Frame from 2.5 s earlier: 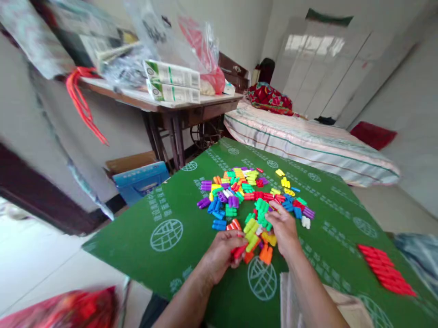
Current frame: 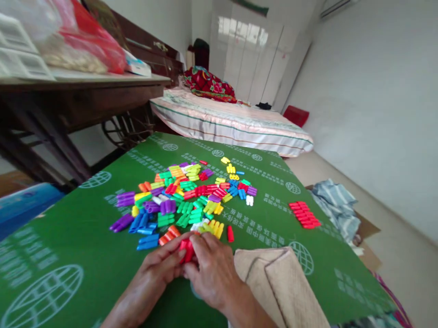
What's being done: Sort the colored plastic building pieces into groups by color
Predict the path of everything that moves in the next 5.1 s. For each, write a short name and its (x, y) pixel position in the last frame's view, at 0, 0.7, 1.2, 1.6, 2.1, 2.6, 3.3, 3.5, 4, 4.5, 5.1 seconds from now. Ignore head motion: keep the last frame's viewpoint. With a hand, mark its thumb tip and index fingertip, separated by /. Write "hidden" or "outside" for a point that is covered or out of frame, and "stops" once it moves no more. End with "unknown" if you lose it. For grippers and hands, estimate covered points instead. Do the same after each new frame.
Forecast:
red building piece: (187, 249) (293, 216) (310, 220) (311, 223) (314, 229) stops
lime green building piece: (203, 239) (203, 239) (203, 239) (203, 239) (203, 239) (211, 233) hidden hidden hidden hidden (223, 220)
orange building piece: (211, 253) (211, 253) (211, 253) (211, 253) (211, 253) (211, 253) (211, 258) (211, 260) (211, 264) (213, 260) (213, 260)
left hand: (190, 251)/(195, 234) (194, 252)/(199, 241) (186, 245)/(190, 239) (175, 244)/(176, 238) (150, 243)/(149, 243) (152, 245)/(152, 243) (158, 246)/(160, 245) (161, 246)/(162, 245) (164, 246)/(165, 246) (169, 245)/(170, 246) (172, 246)/(174, 247)
right hand: (190, 264)/(187, 244) (291, 221)/(294, 218) (306, 220)/(311, 222) (309, 223)/(314, 223) (254, 241)/(254, 232) (203, 260)/(199, 237) (202, 251)/(203, 231) (202, 249)/(204, 232) (212, 244)/(214, 233) (200, 234)/(204, 217) (219, 222)/(221, 216)

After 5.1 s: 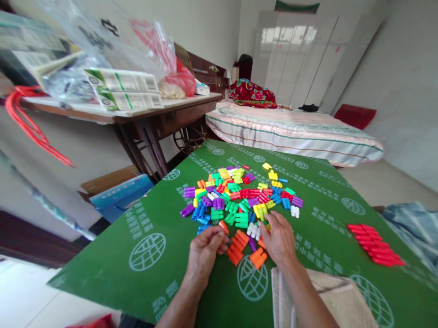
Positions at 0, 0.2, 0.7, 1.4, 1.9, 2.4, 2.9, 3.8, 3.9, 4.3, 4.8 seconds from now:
red building piece: hidden hidden hidden hidden hidden (261, 197) (261, 197) (261, 197) (260, 196) (261, 196) (313, 198)
lime green building piece: (266, 221) (263, 217) (261, 222) (267, 222) (265, 224) (263, 222) (262, 221) (274, 249) stops
left hand: (225, 233)/(226, 234) (225, 233)/(226, 234) (226, 234)/(226, 234) (226, 234)/(226, 234) (228, 234)/(227, 233) (233, 236)/(231, 236) (260, 227)/(257, 237) (247, 197)/(247, 197) (247, 196)/(247, 198) (248, 195)/(248, 197) (250, 194)/(248, 196)
right hand: (262, 222)/(264, 217) (262, 222)/(264, 210) (259, 224)/(261, 217) (264, 223)/(267, 222) (261, 223)/(264, 222) (260, 221)/(262, 222) (260, 221)/(262, 223) (263, 207)/(261, 203) (262, 203)/(260, 196) (263, 201)/(260, 196) (311, 202)/(312, 196)

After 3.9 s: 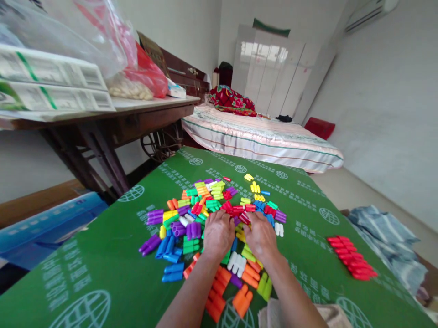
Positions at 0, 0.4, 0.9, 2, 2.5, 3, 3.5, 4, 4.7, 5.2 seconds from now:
red building piece: (245, 218) (247, 218) (298, 215) (325, 217) (330, 219) stops
red building piece: (270, 210) (270, 210) (270, 210) (270, 210) (270, 210) (270, 210) (279, 205) (289, 199) (319, 209) (321, 209)
right hand: (248, 226)/(245, 217) (249, 223)/(246, 216) (297, 219)/(297, 212) (333, 223)/(318, 216) (340, 225)/(323, 220) (281, 211)/(274, 211) (271, 213)/(265, 213) (295, 203)/(283, 196) (319, 208)/(315, 203) (319, 210)/(317, 207)

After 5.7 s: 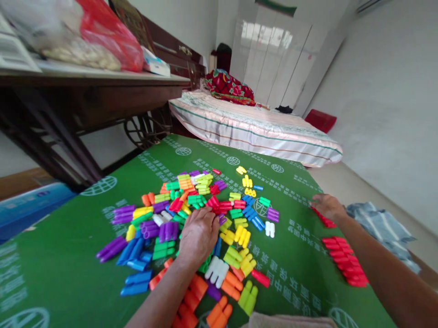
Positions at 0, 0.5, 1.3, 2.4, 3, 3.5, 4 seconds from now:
red building piece: (240, 204) (237, 204) (277, 198) (318, 219) stops
red building piece: (224, 207) (224, 207) (224, 207) (224, 207) (224, 207) (219, 204) (302, 202)
right hand: (308, 202)/(307, 200) (236, 209)/(231, 205) (279, 203)/(271, 199) (324, 222)/(309, 215) (229, 203)/(219, 198) (223, 205)/(215, 203) (301, 204)/(298, 201)

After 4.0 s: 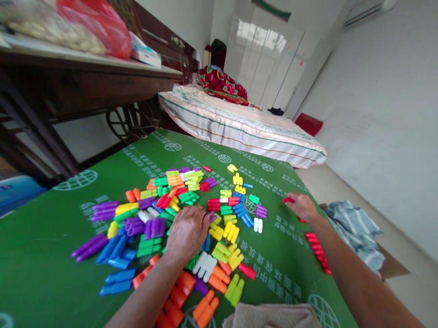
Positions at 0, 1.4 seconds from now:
red building piece: (289, 200) (297, 208)
right hand: (288, 203)/(286, 200) (293, 206)/(293, 205)

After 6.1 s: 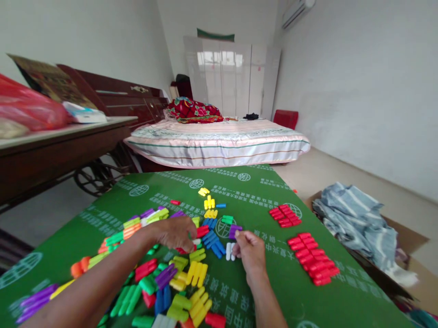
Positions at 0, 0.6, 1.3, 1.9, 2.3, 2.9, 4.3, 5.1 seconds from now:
red building piece: (185, 249) (212, 251) (235, 211) (256, 201) (273, 202) hidden (273, 217) (273, 217)
white single peg piece: (196, 241) (218, 249) (231, 308) stops
red building piece: hidden (171, 224) (171, 224) (171, 224) (171, 224) (171, 224) (169, 231) (177, 233)
left hand: (192, 249)/(190, 250) (212, 257)/(216, 257) (237, 218)/(235, 215) (258, 206)/(255, 205) (274, 204)/(270, 203) (298, 220)/(292, 216) (167, 234)/(169, 231) (177, 242)/(180, 236)
right hand: (237, 230)/(235, 243) (219, 243)/(218, 243) (237, 233)/(236, 246) (234, 238)/(232, 249) (233, 242)/(230, 250) unknown

